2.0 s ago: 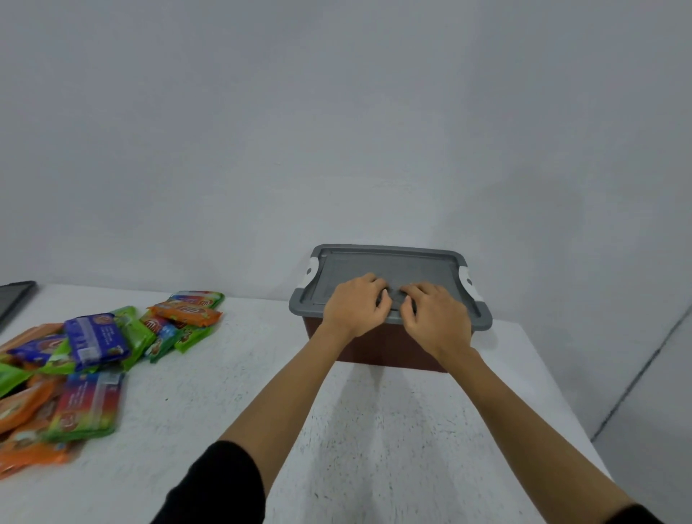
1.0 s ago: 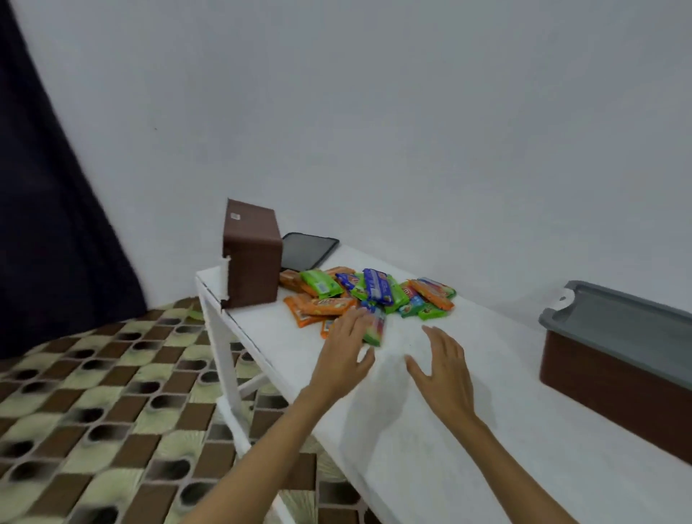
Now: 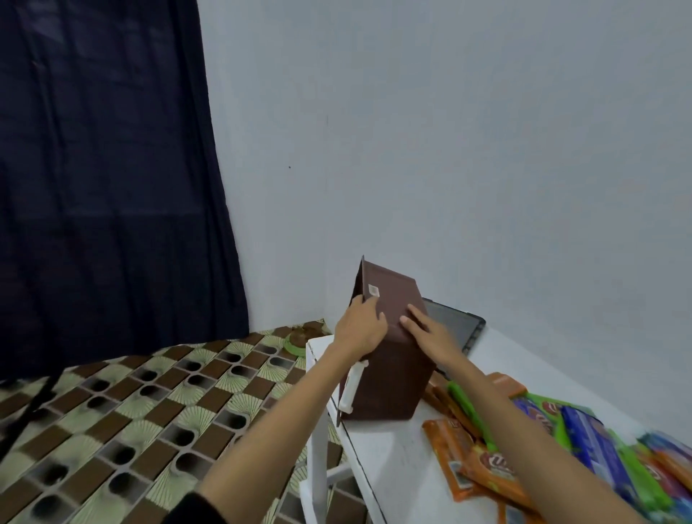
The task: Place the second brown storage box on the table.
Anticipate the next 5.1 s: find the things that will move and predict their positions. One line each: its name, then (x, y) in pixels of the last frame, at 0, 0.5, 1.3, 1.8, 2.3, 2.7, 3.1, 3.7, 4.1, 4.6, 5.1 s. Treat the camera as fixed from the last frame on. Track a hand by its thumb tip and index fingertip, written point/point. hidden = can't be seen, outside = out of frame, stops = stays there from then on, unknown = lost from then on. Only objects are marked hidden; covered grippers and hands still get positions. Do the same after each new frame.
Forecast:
brown storage box: (389, 346) (392, 318) outside hidden hidden hidden hidden hidden hidden hidden hidden
left hand: (382, 310)/(375, 293) (392, 302)/(389, 281) outside unknown
right hand: (401, 317)/(406, 303) (408, 306)/(422, 288) outside unknown

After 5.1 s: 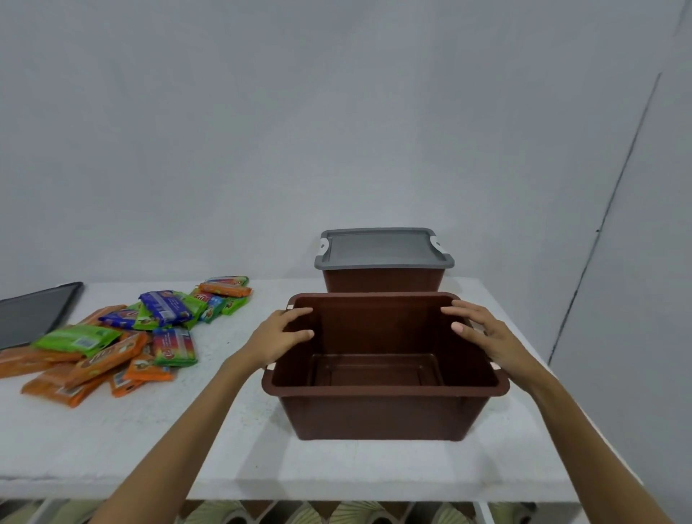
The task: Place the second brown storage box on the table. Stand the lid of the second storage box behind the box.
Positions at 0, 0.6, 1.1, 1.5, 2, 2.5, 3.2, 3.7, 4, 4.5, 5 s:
gray box lid: (32, 314) (32, 314) (32, 314) (32, 314) outside outside outside (262, 157) (349, 199) (371, 263) (373, 263)
left hand: (313, 327)/(313, 306) (312, 297)/(316, 286) (146, 298)/(151, 290) outside outside outside (39, 214)/outside (263, 202)/(212, 146) (342, 239)/(300, 177) (359, 275)/(331, 215) (359, 283)/(338, 233)
right hand: (448, 326)/(437, 308) (413, 304)/(407, 285) (218, 277)/(214, 264) (49, 297)/(47, 283) (8, 330)/(28, 312) (12, 330)/(41, 304) (76, 220)/(98, 176) (286, 202)/(305, 145) (365, 235)/(387, 178) (390, 274)/(411, 224) (389, 279)/(410, 236)

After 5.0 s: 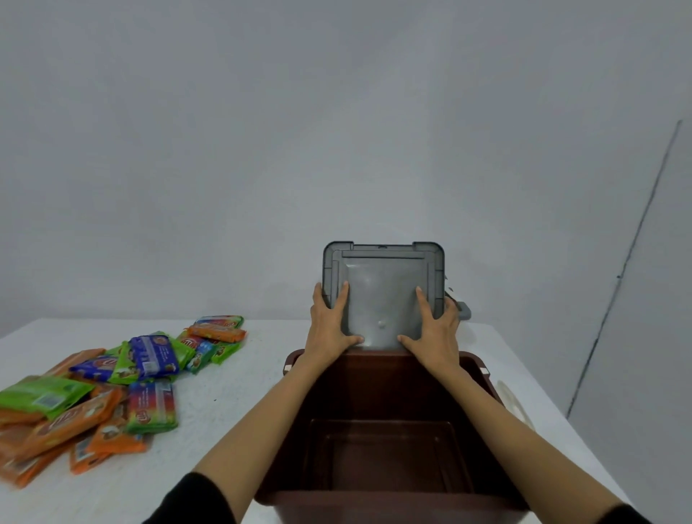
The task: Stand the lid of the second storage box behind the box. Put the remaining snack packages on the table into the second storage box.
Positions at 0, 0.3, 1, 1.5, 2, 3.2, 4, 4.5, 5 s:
orange snack packet: (71, 422) (71, 422) (71, 422) (58, 430) (82, 386) (356, 440) (349, 440) (345, 428) (345, 428)
rainbow snack packet: (151, 405) (151, 405) (151, 405) (151, 410) (191, 366) (411, 437) (423, 436) stops
left hand: (365, 336)/(343, 278) (363, 332)/(340, 285) (135, 343)/(117, 328) (80, 446)/(98, 399) (100, 402)/(112, 361) (361, 450)/(378, 403) (384, 432)/(376, 403) (262, 342)/(264, 345) (76, 359)/(56, 351)
right hand: (399, 333)/(423, 284) (400, 331)/(418, 295) (168, 349)/(186, 315) (125, 410)/(135, 376) (157, 378)/(158, 338) (425, 449)/(386, 403) (406, 423)/(394, 393) (304, 342)/(290, 327) (166, 338)/(155, 325)

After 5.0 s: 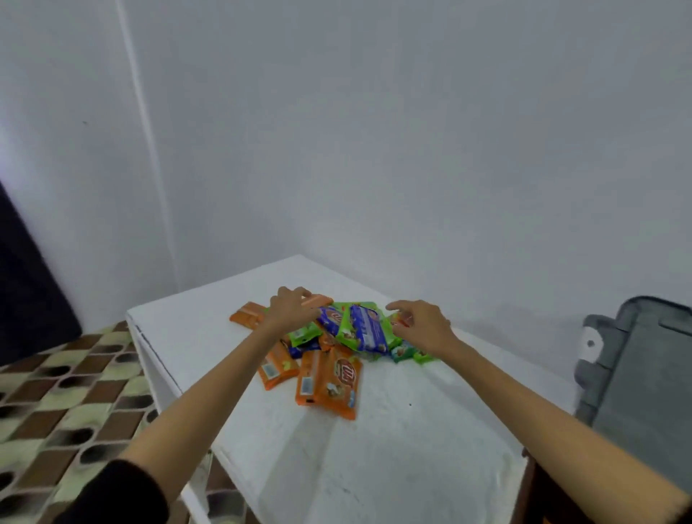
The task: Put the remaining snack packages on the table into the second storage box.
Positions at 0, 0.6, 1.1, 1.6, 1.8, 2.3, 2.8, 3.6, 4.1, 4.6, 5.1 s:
green snack packet: (303, 332) (293, 331) (295, 332) (467, 308) (559, 414) outside outside outside stops
blue snack packet: (368, 328) (367, 336) (372, 343) (550, 351) outside outside outside hidden hidden hidden outside
green snack packet: (347, 328) (347, 328) (347, 328) (347, 328) (347, 328) (347, 328) (347, 328) (347, 328) (363, 342) (349, 344) (420, 297)
orange snack packet: (421, 329) (421, 329) (421, 329) (421, 329) (421, 329) (421, 329) (421, 329) (421, 329) (422, 330) (429, 335) (490, 309)
left hand: (321, 310)/(311, 296) (309, 336)/(299, 303) (312, 327)/(308, 304) (486, 338)/(507, 295) (584, 456)/(645, 416) outside outside (393, 313)/(373, 294) (378, 349)/(355, 314) (366, 352)/(366, 317) (427, 320)/(442, 282)
right hand: (392, 327)/(385, 307) (348, 334)/(361, 306) (352, 342)/(361, 307) (529, 367)/(511, 295) outside/(641, 405) outside outside (424, 312)/(427, 291) (410, 327)/(411, 306) (421, 347)/(415, 310) (478, 328)/(470, 272)

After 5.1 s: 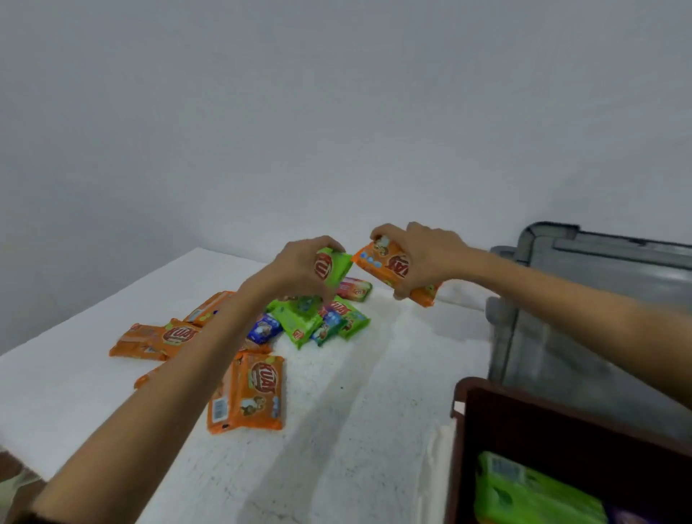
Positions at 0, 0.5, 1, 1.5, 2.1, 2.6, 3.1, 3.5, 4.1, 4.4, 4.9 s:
green snack packet: (322, 276) (546, 454) (566, 523) outside outside outside (562, 522) (539, 511) stops
orange snack packet: (397, 270) outside outside outside outside outside outside outside stops
left hand: (335, 299)/(344, 252) (528, 497)/(629, 456) outside/(651, 512) outside/(656, 501) outside/(642, 498) outside/(646, 487) (522, 522)/(623, 485) (609, 482)/(609, 439) (274, 298)/(252, 278) (268, 324)/(256, 288) (259, 334)/(262, 309)
right hand: (389, 294)/(371, 233) outside/(618, 421) outside/(621, 473) outside/(612, 475) outside/(616, 481) outside/(621, 477) outside/(618, 480) (644, 492)/(616, 453) (317, 294)/(308, 273) (282, 338)/(284, 289) (306, 319)/(297, 299)

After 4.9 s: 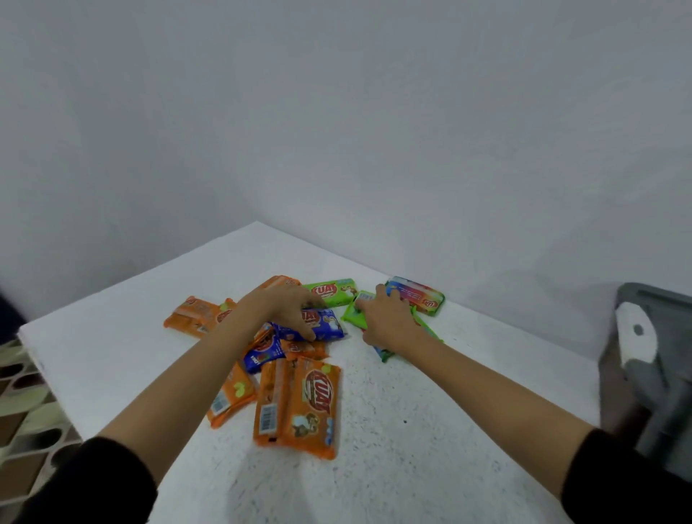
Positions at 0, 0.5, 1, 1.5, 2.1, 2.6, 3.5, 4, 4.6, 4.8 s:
blue snack packet: (311, 324) (324, 306) (581, 359) outside outside outside hidden hidden hidden hidden
green snack packet: (365, 318) (393, 308) outside outside outside outside hidden hidden hidden hidden
orange snack packet: (230, 395) (230, 395) (230, 395) (230, 395) (230, 395) (230, 395) (228, 385) (226, 388) (190, 409) (191, 411)
orange snack packet: (314, 406) (314, 406) (314, 406) (314, 406) (314, 406) (314, 406) (312, 414) (318, 423) (323, 424) (325, 422)
left hand: (318, 336)/(322, 306) (333, 323)/(337, 291) (603, 422)/(617, 330) outside outside outside (245, 365)/(200, 353) (248, 365)/(205, 345) (216, 403)/(220, 366) (220, 406)/(214, 362)
right hand: (370, 328)/(362, 302) (388, 323)/(391, 293) outside outside outside outside (261, 417)/(308, 352) (296, 439)/(289, 371) (283, 430)/(291, 365) (284, 423)/(295, 363)

